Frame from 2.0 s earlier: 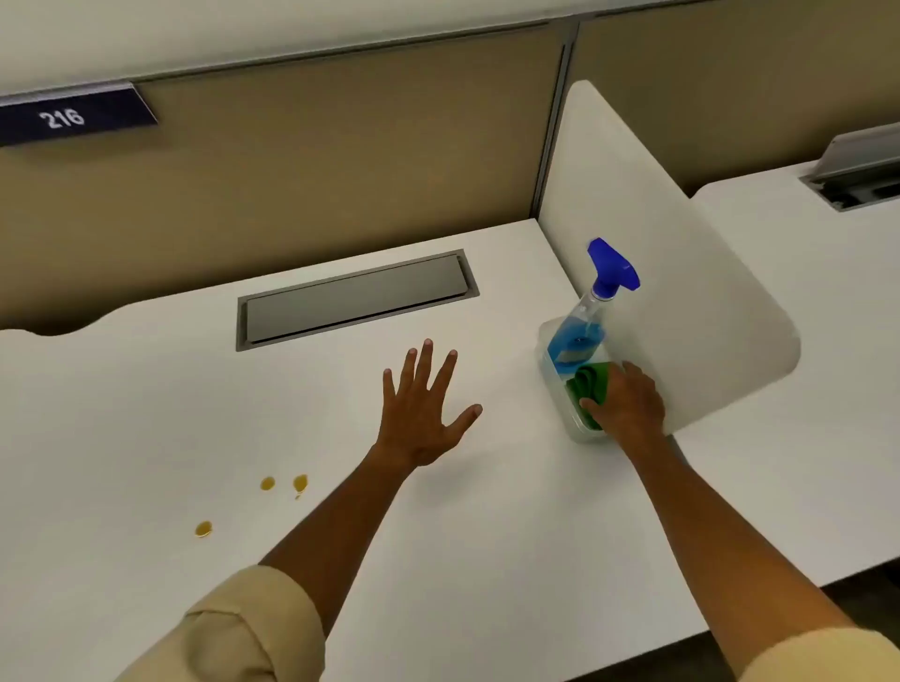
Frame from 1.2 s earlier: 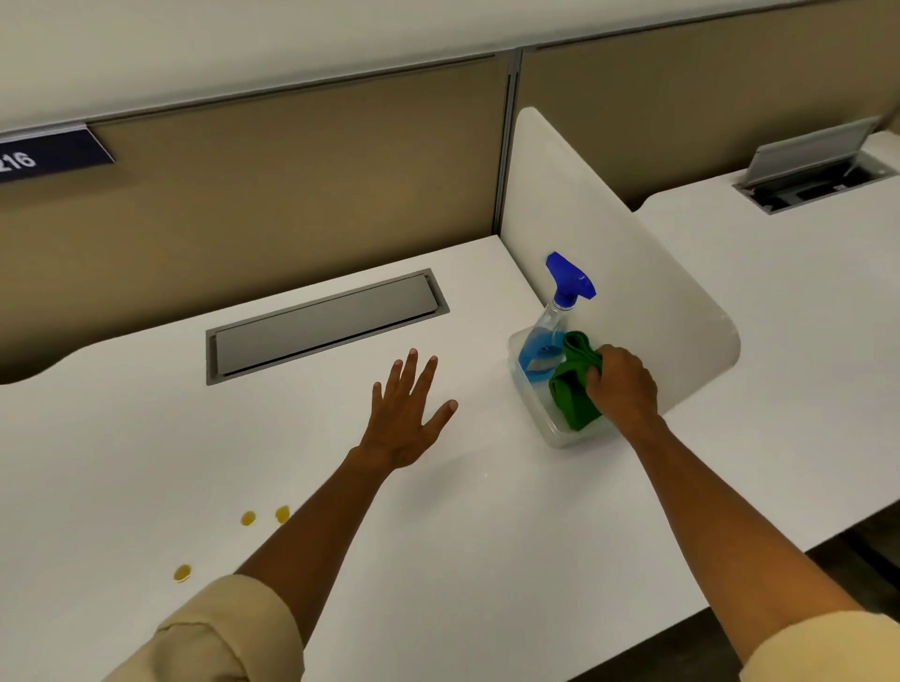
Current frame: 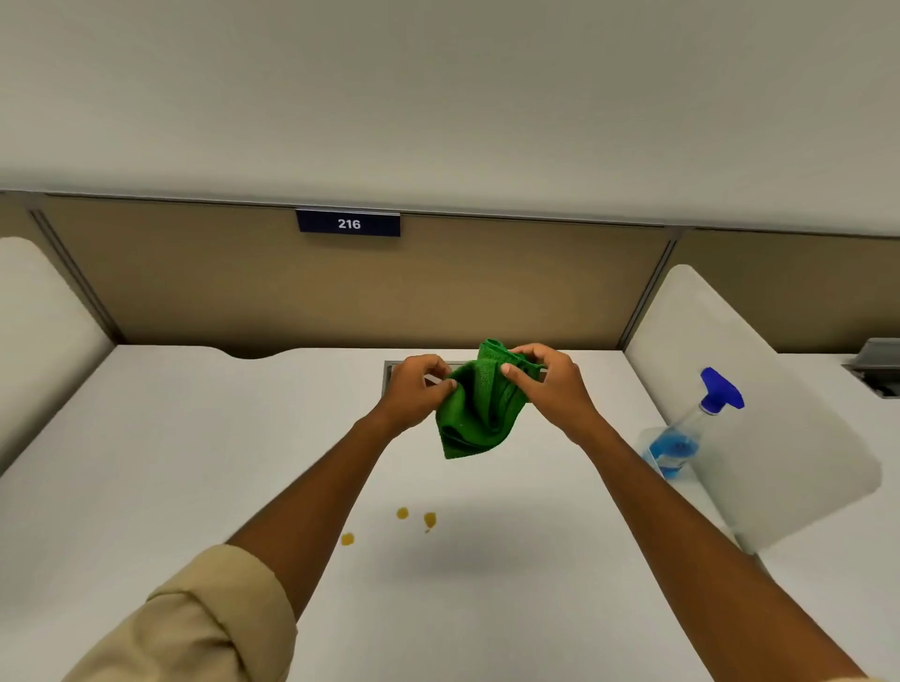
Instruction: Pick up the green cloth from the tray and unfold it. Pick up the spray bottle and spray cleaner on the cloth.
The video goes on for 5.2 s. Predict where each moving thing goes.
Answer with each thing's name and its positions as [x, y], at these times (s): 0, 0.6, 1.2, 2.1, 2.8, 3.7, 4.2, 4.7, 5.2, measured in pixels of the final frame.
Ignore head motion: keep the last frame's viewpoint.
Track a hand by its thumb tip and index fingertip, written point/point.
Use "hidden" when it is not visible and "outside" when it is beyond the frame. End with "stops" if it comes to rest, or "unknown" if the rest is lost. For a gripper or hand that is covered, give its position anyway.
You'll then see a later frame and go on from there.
green cloth: [482, 399] [452, 400] [460, 411] [510, 387] [527, 364] [599, 382] [607, 385] [598, 381] [556, 326]
blue spray bottle: [689, 427] [689, 427] [689, 427] [689, 427] [689, 427] [689, 427] [693, 424] [692, 418] [668, 333]
left hand: [450, 384]/[448, 385] [407, 357]/[406, 359] [461, 354]/[452, 355] [481, 316]/[477, 317] [541, 189]/[552, 238] [588, 245]/[590, 302] [594, 263]/[596, 312] [587, 259]/[585, 307] [537, 177]/[537, 236]
right hand: [505, 365]/[508, 357] [498, 373]/[505, 371] [452, 404]/[470, 371] [571, 347]/[555, 345] [578, 329]/[553, 323] [685, 422]/[709, 414] [690, 411]/[712, 410] [694, 396]/[709, 398] [676, 295]/[687, 293]

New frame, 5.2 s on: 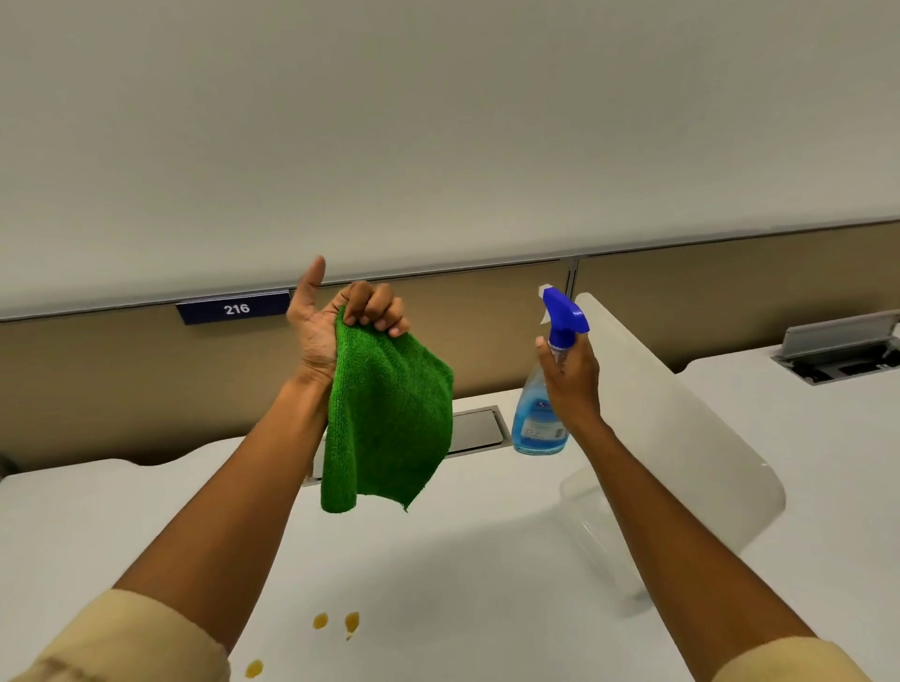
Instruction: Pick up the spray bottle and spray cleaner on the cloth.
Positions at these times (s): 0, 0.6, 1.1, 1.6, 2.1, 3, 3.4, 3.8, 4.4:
green cloth: [387, 411] [173, 443] outside outside [36, 444] [135, 425] [226, 427] [331, 455] [385, 498]
blue spray bottle: [546, 380] [318, 439] [147, 571] [142, 572] [226, 544] [322, 534] [382, 526] [482, 518] [544, 565]
left hand: [331, 262]/[345, 321] [56, 260]/[97, 335] outside outside outside [32, 235]/[57, 305] [154, 254]/[168, 314] [291, 297]/[293, 350] [366, 354]/[362, 404]
right hand: [542, 342]/[557, 336] [285, 356]/[295, 362] [45, 475]/[85, 449] [31, 484]/[57, 461] [129, 459]/[166, 463] [254, 444]/[268, 442] [331, 437]/[347, 426] [457, 447]/[473, 442] [524, 514]/[546, 516]

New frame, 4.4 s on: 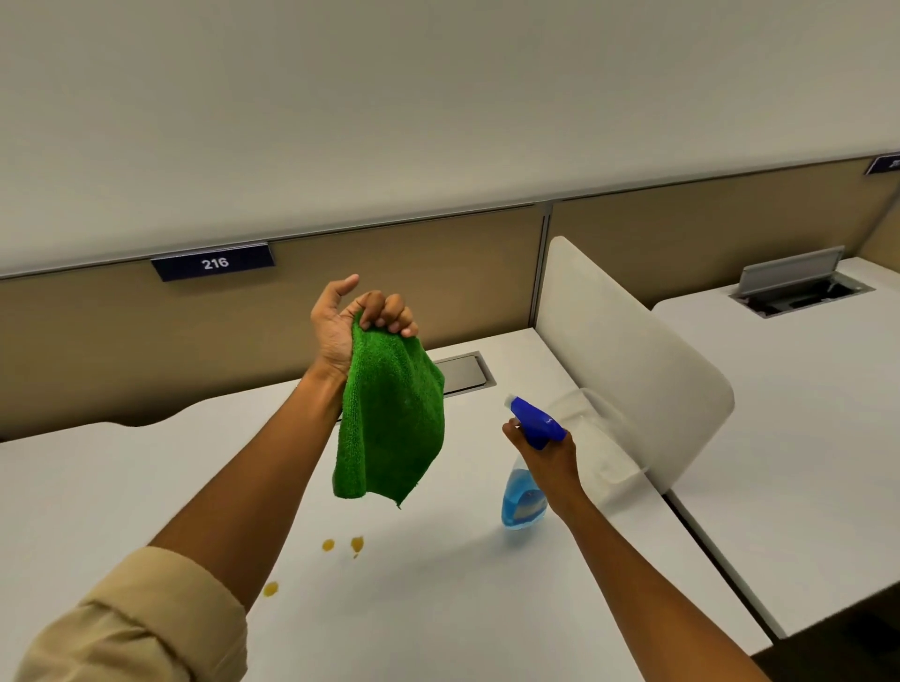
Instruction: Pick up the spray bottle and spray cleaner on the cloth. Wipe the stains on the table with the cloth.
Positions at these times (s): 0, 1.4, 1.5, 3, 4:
green cloth: [390, 408] [328, 454] [313, 463] [315, 429] [430, 515]
blue spray bottle: [530, 470] [531, 489] stops
left hand: [363, 280]/[363, 325] [291, 311]/[298, 364] [272, 313]/[281, 369] [178, 308]/[214, 338] [212, 546]/[199, 514]
right hand: [511, 428]/[531, 428] [524, 446]/[586, 437] [509, 446]/[558, 435] unknown

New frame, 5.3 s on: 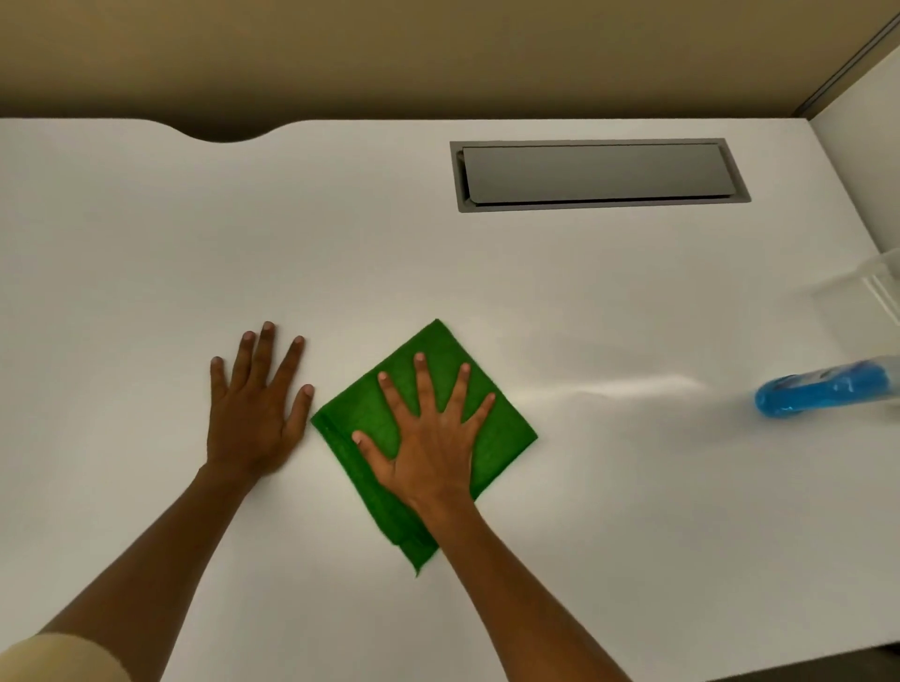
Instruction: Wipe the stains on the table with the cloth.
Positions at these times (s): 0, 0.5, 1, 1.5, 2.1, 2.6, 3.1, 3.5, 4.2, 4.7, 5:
green cloth: [425, 437] [584, 410] [612, 383] [430, 406] [646, 399] [467, 403] [465, 413] [647, 395] [403, 410] [484, 473] [582, 467]
left hand: [306, 390]/[295, 341] [332, 392]/[313, 339] [334, 384]/[317, 331] [336, 389]/[317, 335] [342, 394]/[311, 338] [340, 392]/[309, 336] [341, 395]/[313, 338] [342, 394]/[312, 338] [307, 380]/[305, 338] [322, 392]/[306, 344] [337, 384]/[325, 338]
right hand: [360, 429]/[391, 373] [528, 380]/[563, 338] [560, 341]/[604, 316] [369, 388]/[406, 340] [590, 361]/[631, 335] [406, 375]/[450, 335] [410, 396]/[446, 351] [599, 353]/[642, 335] [340, 406]/[374, 352] [428, 457]/[465, 406] [526, 437]/[568, 398]

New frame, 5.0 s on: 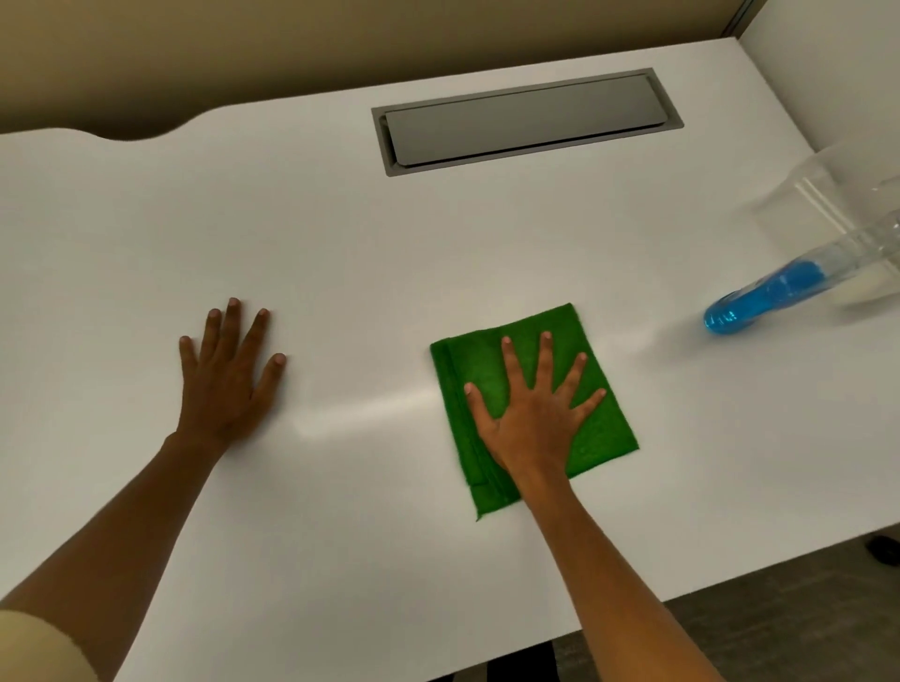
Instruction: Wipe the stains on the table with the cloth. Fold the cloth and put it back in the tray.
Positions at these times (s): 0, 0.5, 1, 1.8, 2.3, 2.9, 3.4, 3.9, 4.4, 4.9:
green cloth: [532, 406] [596, 329] [536, 270] [363, 354] [376, 417] [389, 430] [378, 430] [344, 356] [346, 184] outside
left hand: [276, 359]/[262, 316] [261, 336]/[248, 297] [258, 334]/[246, 293] [243, 332]/[233, 289] [293, 347]/[299, 337] [337, 394]/[323, 378] [322, 405]/[301, 376] [235, 291]/[216, 260] [140, 153]/[139, 63] outside
right hand: [472, 384]/[513, 342] [541, 299]/[584, 271] [481, 241]/[525, 216] [298, 353]/[329, 299] [311, 434]/[332, 366] [423, 469]/[458, 422] [428, 447]/[443, 405] [434, 361]/[449, 293] [475, 169]/[508, 128] unknown

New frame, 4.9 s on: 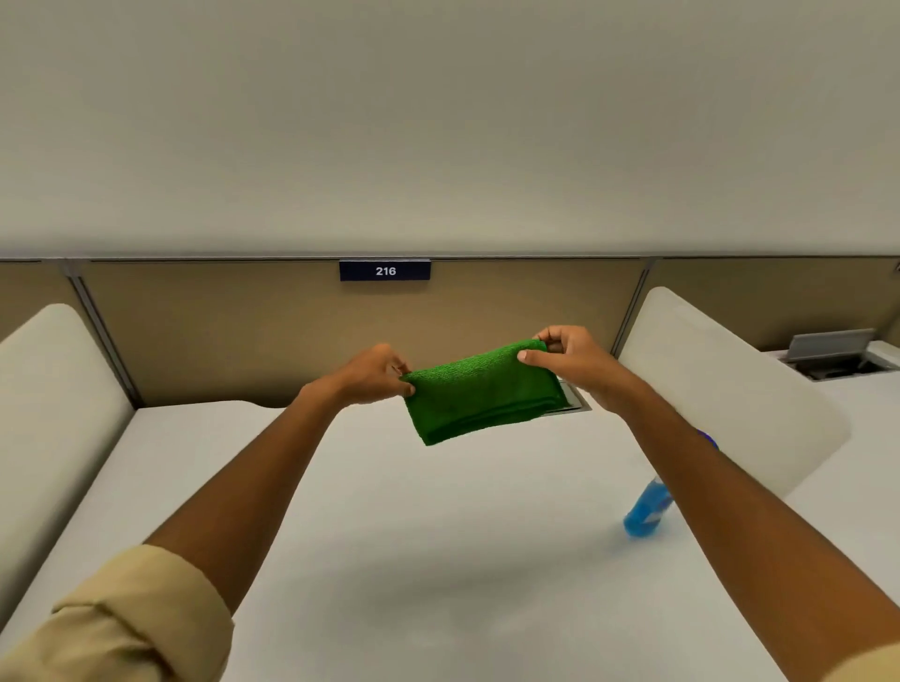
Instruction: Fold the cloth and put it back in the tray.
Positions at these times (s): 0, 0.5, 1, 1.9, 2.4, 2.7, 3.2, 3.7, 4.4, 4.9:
green cloth: [482, 391] [552, 394] [636, 344] [655, 322] [671, 366] [702, 368] [772, 388] [738, 434] [697, 468] [707, 481]
left hand: [410, 389]/[410, 386] [540, 388]/[544, 384] [630, 333]/[629, 328] [633, 328]/[640, 310] [635, 328]/[642, 346] [683, 360]/[666, 358] [773, 365]/[740, 348] [729, 414]/[703, 409] [684, 461]/[661, 458] [678, 450]/[666, 452]
right hand: [518, 355]/[524, 354] [567, 333]/[566, 328] [675, 300]/[638, 315] [664, 328]/[654, 307] [683, 352]/[696, 353] [733, 346]/[718, 344] [776, 366]/[750, 360] [731, 415]/[726, 413] [699, 452]/[699, 448] [713, 467]/[699, 451]

